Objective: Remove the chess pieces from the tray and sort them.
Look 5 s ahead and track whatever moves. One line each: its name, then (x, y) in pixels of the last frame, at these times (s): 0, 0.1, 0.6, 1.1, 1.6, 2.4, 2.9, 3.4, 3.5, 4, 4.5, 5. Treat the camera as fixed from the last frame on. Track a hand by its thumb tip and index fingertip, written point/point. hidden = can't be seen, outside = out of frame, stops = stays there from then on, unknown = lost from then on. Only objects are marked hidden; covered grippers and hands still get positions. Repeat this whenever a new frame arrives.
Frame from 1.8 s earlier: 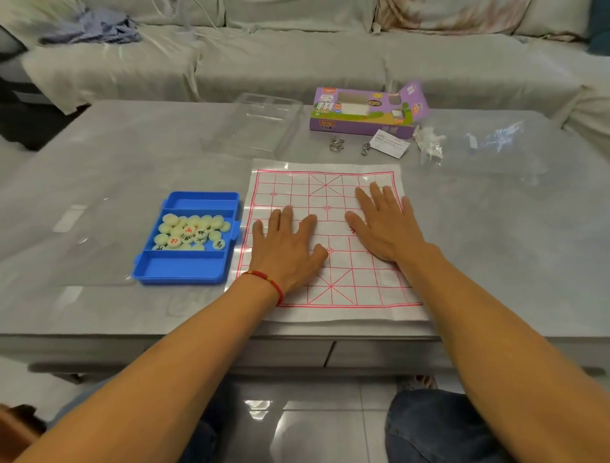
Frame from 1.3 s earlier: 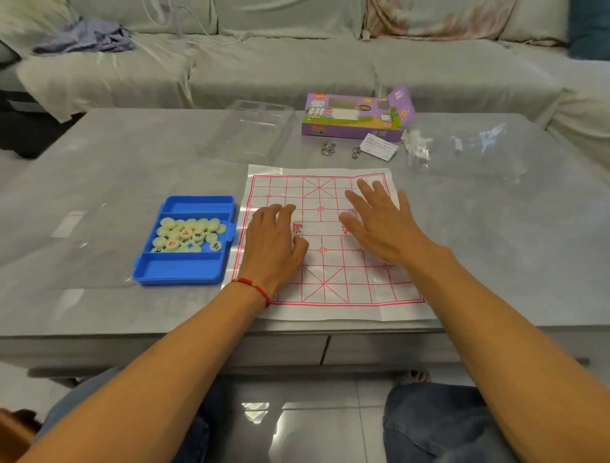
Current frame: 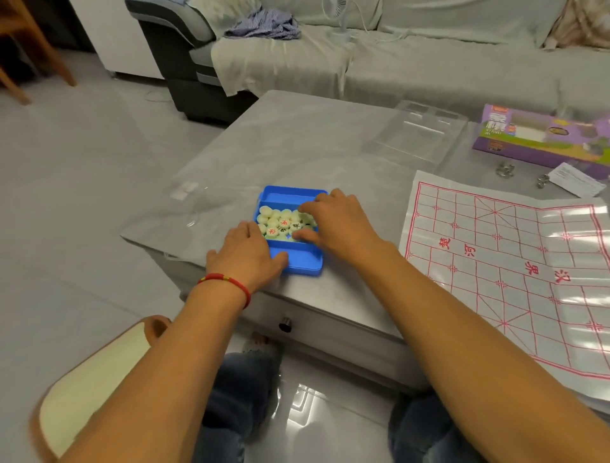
blue plastic tray with clear lid: (289, 229) (289, 229) (289, 229) (285, 220) (281, 229) (281, 224) (290, 227) (289, 231) (288, 230) (272, 213) (273, 202) (281, 218)
round pale chess piece: hidden hidden hidden hidden hidden (297, 214) (353, 216) (327, 178) (327, 178) (317, 157) hidden hidden
left hand: (286, 252)/(255, 226) (307, 258)/(258, 222) (328, 262)/(277, 201) (320, 257)/(264, 205) (247, 244)/(224, 264) (247, 235)/(241, 235) (253, 249)/(254, 236) (260, 257)/(262, 240) (259, 256)/(261, 238) (243, 238)/(246, 221) (251, 224)/(252, 211) (257, 242)/(256, 224)
right hand: (293, 230)/(301, 209) (286, 228)/(301, 212) (298, 218)/(295, 209) (299, 228)/(300, 218) (293, 227)/(293, 221) (286, 218)/(296, 213) (349, 205)/(356, 197) (302, 222)/(307, 220) (300, 223)/(305, 215) (322, 161)/(320, 148) (336, 175)/(333, 177) (326, 201)/(326, 194)

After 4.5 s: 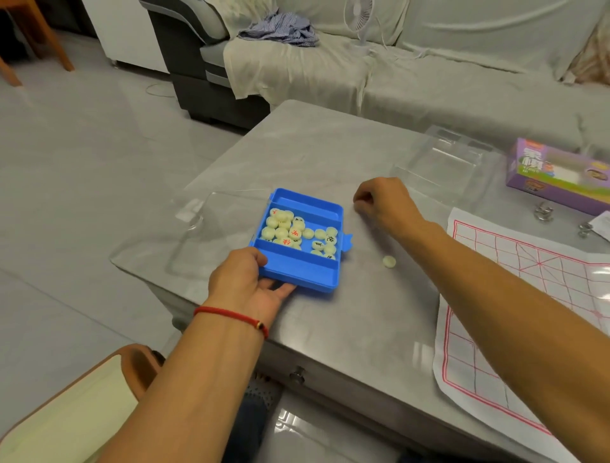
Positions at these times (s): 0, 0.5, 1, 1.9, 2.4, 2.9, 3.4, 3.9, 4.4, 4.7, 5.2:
blue plastic tray with clear lid: (299, 239) (309, 258) (308, 261) (307, 262) (307, 265) (305, 267) (306, 267) (306, 266) (309, 267) stops
round pale chess piece with red character: hidden hidden hidden hidden hidden hidden hidden (304, 269) (308, 265) (375, 229) hidden
left hand: (273, 265)/(273, 246) (281, 290)/(279, 265) (282, 293)/(281, 270) (277, 291)/(274, 272) (278, 291)/(279, 273) stops
right hand: (364, 206)/(360, 207) (360, 242)/(359, 233) (319, 257)/(317, 249) (375, 243)/(384, 237) (304, 272)/(291, 249) (306, 271)/(287, 251) (312, 271)/(306, 254) (309, 274)/(305, 256) (305, 271)/(307, 257) (369, 233)/(374, 224) (343, 244)/(341, 232)

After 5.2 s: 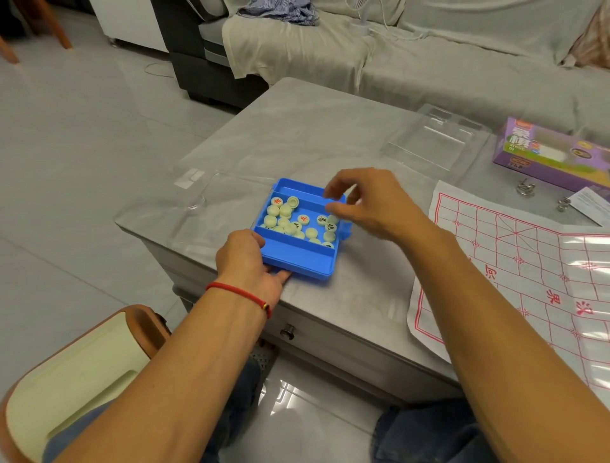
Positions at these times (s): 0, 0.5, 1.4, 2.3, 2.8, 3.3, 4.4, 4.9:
blue plastic tray with clear lid: (300, 227) (300, 230) (300, 233) (302, 230) (302, 229) (291, 227) (296, 232) (286, 227)
round pale chess piece: hidden hidden (293, 231) (368, 197) hidden hidden hidden hidden
left hand: (271, 246)/(270, 232) (272, 244)/(273, 229) (271, 244)/(270, 230) (271, 244)/(269, 231) (269, 242)/(270, 232) (252, 233)/(257, 231) (255, 242)/(262, 233) (246, 241)/(250, 228)
right hand: (329, 207)/(328, 196) (296, 234)/(293, 222) (293, 237)/(292, 222) (363, 204)/(363, 192) (346, 203)/(345, 196) (318, 233)/(311, 214) (350, 198)/(351, 195) (361, 200)/(362, 192)

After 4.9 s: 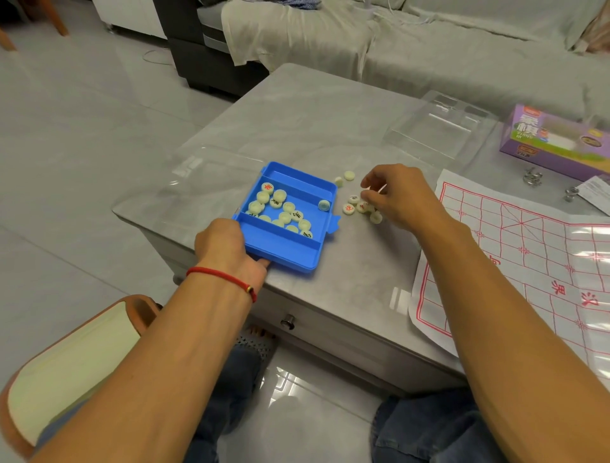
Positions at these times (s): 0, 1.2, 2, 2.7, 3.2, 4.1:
right hand: (363, 189)/(364, 181) (329, 193)/(330, 193) (298, 231)/(301, 217) (318, 240)/(314, 236) (343, 202)/(343, 195) (317, 225)/(310, 212)

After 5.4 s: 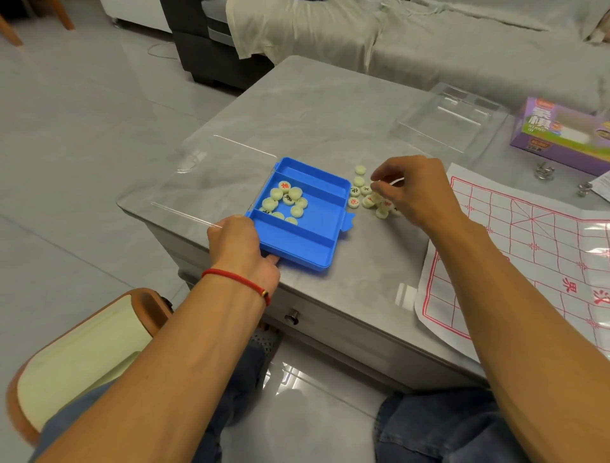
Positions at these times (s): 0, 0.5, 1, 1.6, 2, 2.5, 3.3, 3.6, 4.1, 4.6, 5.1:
blue plastic tray with clear lid: (300, 213) (301, 217) (301, 216) (303, 216) (304, 216) (303, 216) (306, 216) (308, 215) (311, 222) stops
round pale chess piece with red character: hidden hidden (301, 194) (301, 194) (301, 194) (305, 205) (377, 182) hidden hidden hidden hidden
round pale chess piece with black character: hidden hidden (292, 202) (292, 202) (292, 202) (292, 202) (292, 202) (292, 202) (302, 207) (311, 212) (308, 208)
left hand: (257, 222)/(258, 215) (261, 228)/(261, 217) (261, 223)/(260, 217) (250, 222)/(257, 219) (263, 225)/(262, 215) (264, 226)/(266, 213) (264, 231)/(262, 215) (267, 230)/(265, 215) (273, 232)/(273, 218) stops
right hand: (373, 181)/(374, 175) (304, 226)/(304, 214) (309, 227)/(304, 212) (369, 189)/(374, 177) (320, 210)/(317, 198) (310, 211)/(308, 198) (371, 183)/(379, 173) (349, 181)/(350, 172) (309, 211)/(300, 197) (312, 213)/(310, 206) (307, 212)/(308, 206)

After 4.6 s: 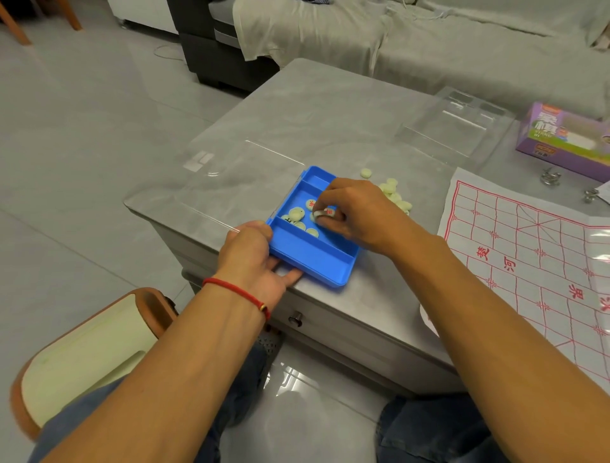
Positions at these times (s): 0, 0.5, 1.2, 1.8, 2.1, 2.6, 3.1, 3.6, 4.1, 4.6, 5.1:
round pale chess piece with black character: (317, 215) (315, 211) (376, 187) hidden hidden hidden hidden hidden hidden hidden hidden
round pale chess piece with red character: (311, 204) (311, 204) (311, 204) (315, 206) (344, 181) hidden hidden hidden hidden hidden hidden
round pale chess piece: hidden hidden (291, 212) (291, 212) (291, 212) (291, 212) (306, 214) (320, 216) (379, 191) hidden hidden
left hand: (280, 235)/(280, 224) (278, 233)/(279, 221) (269, 231)/(272, 219) (277, 236)/(279, 223) (268, 236)/(271, 221) stops
right hand: (317, 216)/(315, 209) (313, 215)/(314, 209) (374, 185)/(378, 179) (312, 208)/(309, 201) (344, 184)/(341, 178) (338, 201)/(334, 191) (299, 225)/(286, 215) (318, 217)/(308, 206) (377, 196)/(372, 182) (305, 234)/(288, 205) (303, 234)/(288, 213)

